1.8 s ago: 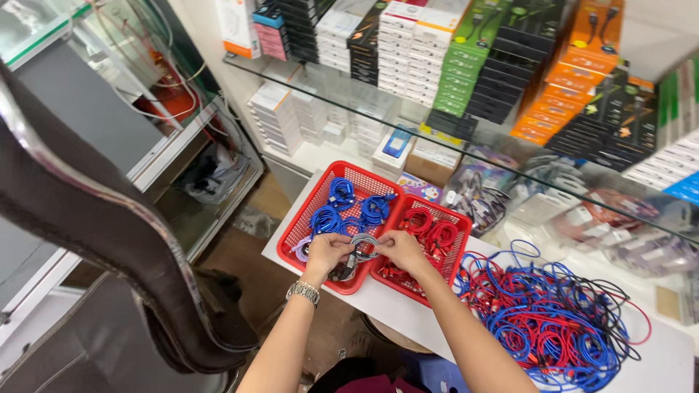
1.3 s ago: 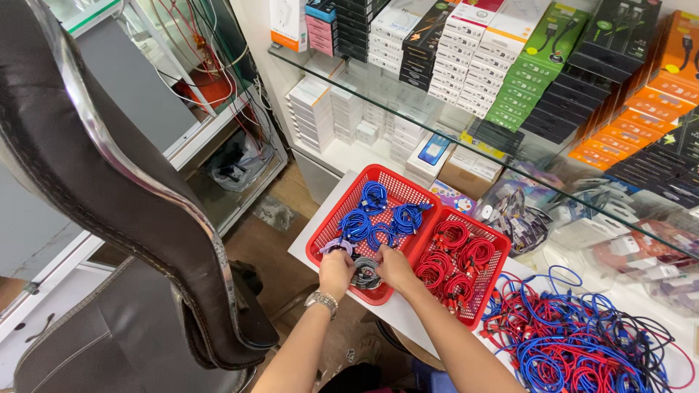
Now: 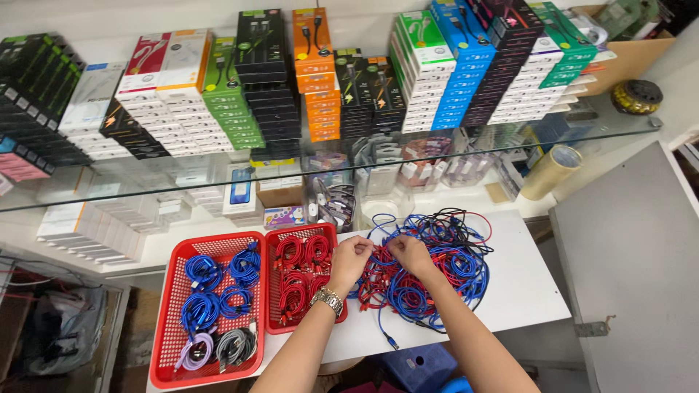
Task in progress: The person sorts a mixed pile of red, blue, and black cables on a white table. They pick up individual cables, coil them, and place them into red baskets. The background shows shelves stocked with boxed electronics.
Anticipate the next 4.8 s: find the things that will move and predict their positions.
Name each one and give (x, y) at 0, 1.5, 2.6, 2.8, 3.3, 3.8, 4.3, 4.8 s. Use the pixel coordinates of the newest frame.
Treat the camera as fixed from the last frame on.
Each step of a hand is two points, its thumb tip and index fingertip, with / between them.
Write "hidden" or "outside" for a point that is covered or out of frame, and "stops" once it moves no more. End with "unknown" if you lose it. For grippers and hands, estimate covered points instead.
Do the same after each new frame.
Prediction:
blue braided cable: (380, 242) (377, 213) (365, 237) (362, 231) (344, 221) (374, 223) (356, 227) (344, 223)
left hand: (372, 246)/(371, 245) (375, 240)/(376, 244) (375, 238)/(379, 242) (353, 222)/(362, 229) (338, 207)/(350, 212) (359, 212)/(378, 224) (362, 217)/(373, 224) (315, 207)/(335, 213)
right hand: (391, 245)/(393, 243) (400, 221)/(395, 219) (381, 244)/(381, 241) (386, 258)/(390, 263) (401, 256)/(402, 258) (402, 235)/(408, 238) (391, 246)/(386, 253) (444, 270)/(450, 272)

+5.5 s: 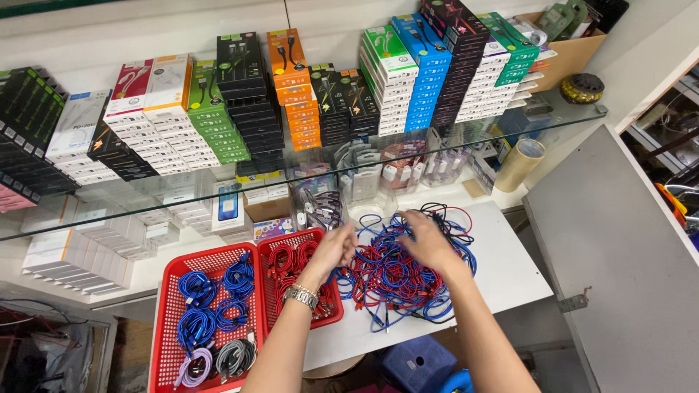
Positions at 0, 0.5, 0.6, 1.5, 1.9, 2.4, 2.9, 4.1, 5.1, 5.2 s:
blue braided cable: (363, 231) (352, 222) (350, 216) (347, 212) (319, 215) (360, 238) (325, 231) (363, 248) (349, 257) (334, 259)
left hand: (350, 225)/(353, 248) (324, 222)/(325, 240) (305, 216)/(312, 231) (326, 226)/(334, 234) (322, 213)/(329, 215) (348, 237)/(357, 248) (340, 237)/(336, 239) (364, 241)/(366, 256) (343, 257)/(338, 270) (326, 247)/(322, 262)
right hand: (400, 238)/(401, 212) (422, 221)/(417, 221) (445, 217)/(444, 213) (396, 205)/(396, 205) (349, 271)/(343, 279) (391, 213)/(387, 216) (366, 261)/(365, 265) (392, 225)/(388, 230) (418, 251)/(415, 253) (418, 246)/(414, 246)

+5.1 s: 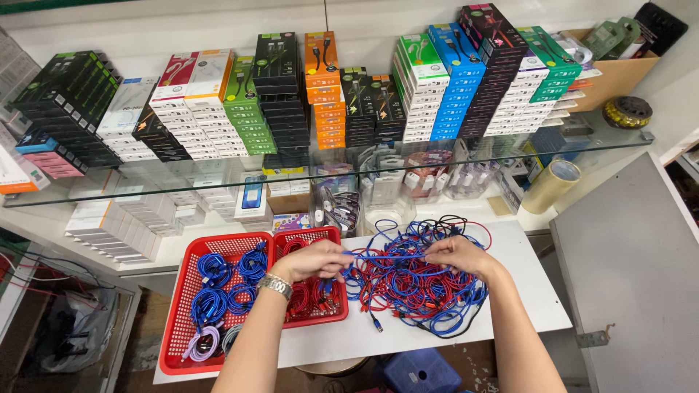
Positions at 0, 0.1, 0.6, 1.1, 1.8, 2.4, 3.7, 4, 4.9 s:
blue braided cable: (358, 258) (344, 258) (319, 222) (342, 268) (327, 226) (344, 235) (337, 241) (333, 247) (247, 292)
left hand: (352, 256)/(346, 269) (337, 245)/(331, 259) (299, 208)/(307, 207) (346, 255)/(346, 270) (335, 227)/(330, 229) (335, 234)/(340, 229) (325, 237)/(333, 236) (319, 248)/(322, 245) (224, 296)/(221, 293)
right hand: (429, 259)/(425, 261) (429, 254)/(425, 254) (363, 298)/(361, 302) (384, 239)/(377, 244) (341, 257)/(340, 253) (352, 227)/(348, 219) (357, 233)/(346, 233) (338, 242)/(334, 234) (250, 284)/(252, 277)

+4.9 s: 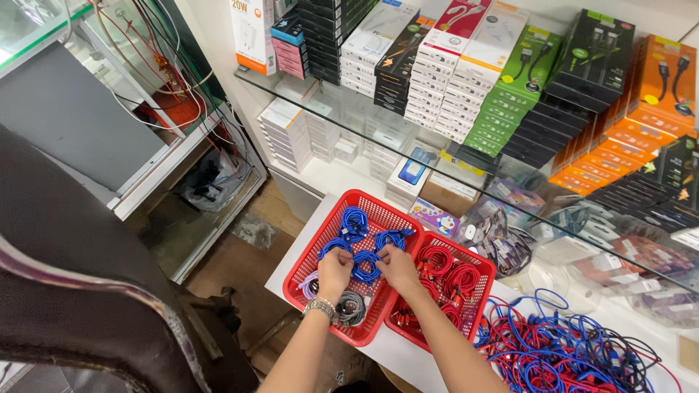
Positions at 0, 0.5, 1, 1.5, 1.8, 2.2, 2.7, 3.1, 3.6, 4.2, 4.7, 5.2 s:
black braided cable: hidden hidden hidden hidden hidden (606, 385) (595, 361) (621, 373) (659, 353) (578, 376) (586, 307) (618, 344)
left hand: (351, 261)/(348, 256) (354, 263)/(350, 258) (406, 254)/(403, 255) (505, 292)/(501, 289) (559, 321)/(553, 318) (593, 344)/(583, 340) (615, 342)/(625, 349) outside (622, 353)/(617, 333) (616, 368)/(629, 384) (537, 286)/(542, 276) (627, 349)/(634, 328)
right hand: (377, 264)/(380, 258) (377, 263)/(381, 256) (412, 250)/(415, 250) (517, 295)/(518, 292) (572, 329)/(570, 327) (596, 387)/(616, 391) (603, 384)/(582, 378) (638, 388)/(669, 388) outside (641, 372)/(600, 350) (624, 358)/(610, 346) (633, 363)/(614, 360)

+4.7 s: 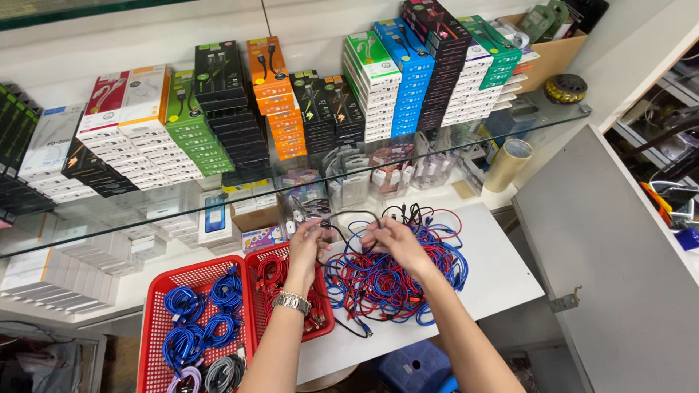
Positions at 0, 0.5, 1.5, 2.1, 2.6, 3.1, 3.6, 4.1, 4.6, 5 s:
black braided cable: (347, 218) (364, 227) (364, 226) (352, 231) (352, 254) (356, 229) (366, 256) (335, 229) (353, 239) (334, 237)
left hand: (319, 229)/(322, 220) (365, 226)/(364, 211) (340, 227)/(348, 226) (329, 238)/(348, 243) (343, 239)/(350, 247) (337, 220)/(349, 221) (364, 252)/(366, 271) (340, 220)/(346, 226) (342, 232)/(352, 242) (347, 241)/(343, 242)
right hand: (376, 231)/(369, 230) (377, 230)/(373, 237) (397, 235)/(396, 212) (372, 230)/(372, 229) (361, 263)/(364, 260) (364, 252)/(359, 250) (380, 249)/(376, 245) (356, 268)/(353, 264) (378, 239)/(376, 234) (362, 258)/(356, 252)

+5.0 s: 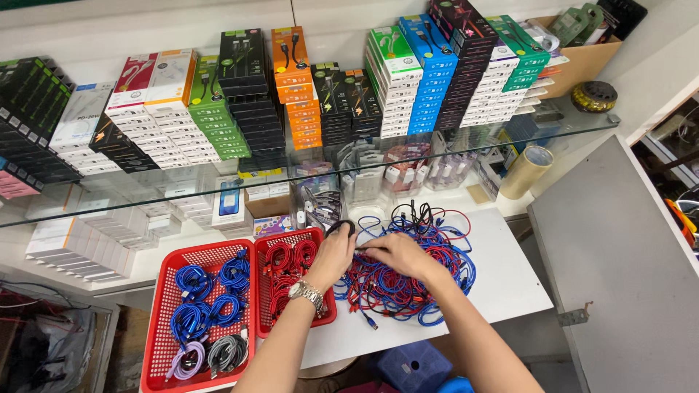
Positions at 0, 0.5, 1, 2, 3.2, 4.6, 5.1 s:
black braided cable: (343, 230) (359, 229) (361, 252) (375, 239) (374, 242) (188, 341) (197, 342)
left hand: (356, 235)/(351, 236) (346, 219)/(356, 224) (361, 241)/(365, 254) (365, 239)/(369, 244) (367, 242)/(367, 239) (170, 349)/(164, 350) (182, 353)/(182, 351)
right hand: (370, 253)/(364, 247) (375, 251)/(372, 249) (367, 252)/(369, 245) (396, 238)/(398, 232) (384, 243)/(380, 226) (198, 328)/(194, 323) (198, 335)/(197, 327)

